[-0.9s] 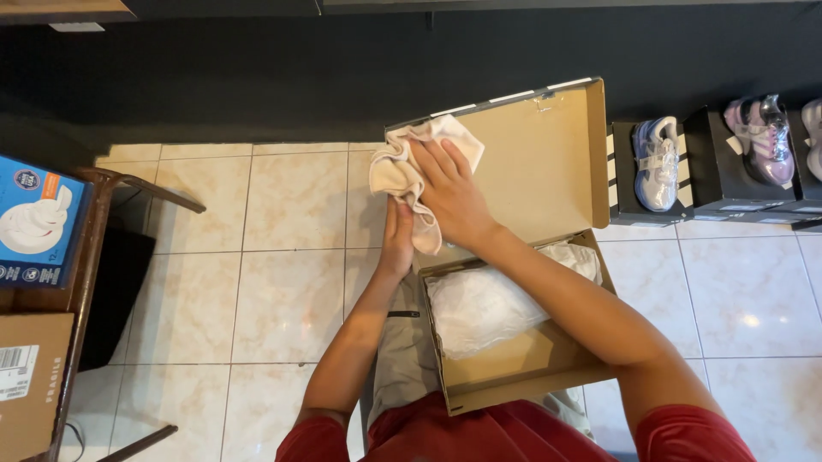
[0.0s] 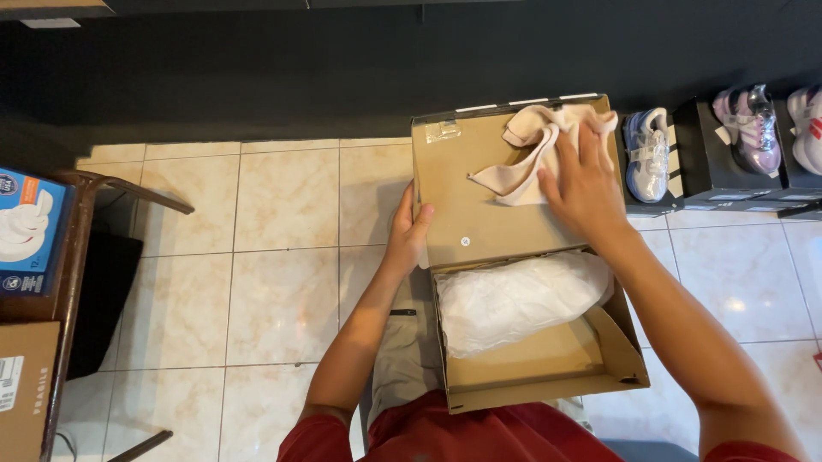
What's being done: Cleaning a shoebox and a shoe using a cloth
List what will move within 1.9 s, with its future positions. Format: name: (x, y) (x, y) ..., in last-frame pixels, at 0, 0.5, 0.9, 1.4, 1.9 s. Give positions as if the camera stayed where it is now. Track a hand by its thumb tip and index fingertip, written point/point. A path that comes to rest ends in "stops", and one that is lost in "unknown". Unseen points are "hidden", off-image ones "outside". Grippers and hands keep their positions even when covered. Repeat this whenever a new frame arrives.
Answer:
pale pink cloth: (542, 151) (539, 163) (450, 156) (433, 243) (436, 189)
left hand: (430, 204)/(418, 170) (430, 204)/(410, 163) (425, 206)/(407, 170) (386, 203)/(398, 163) (416, 210)/(414, 183)
right hand: (540, 173)/(556, 131) (535, 188)/(554, 147) (439, 176)/(435, 138) (439, 270)/(428, 246) (429, 207)/(414, 160)

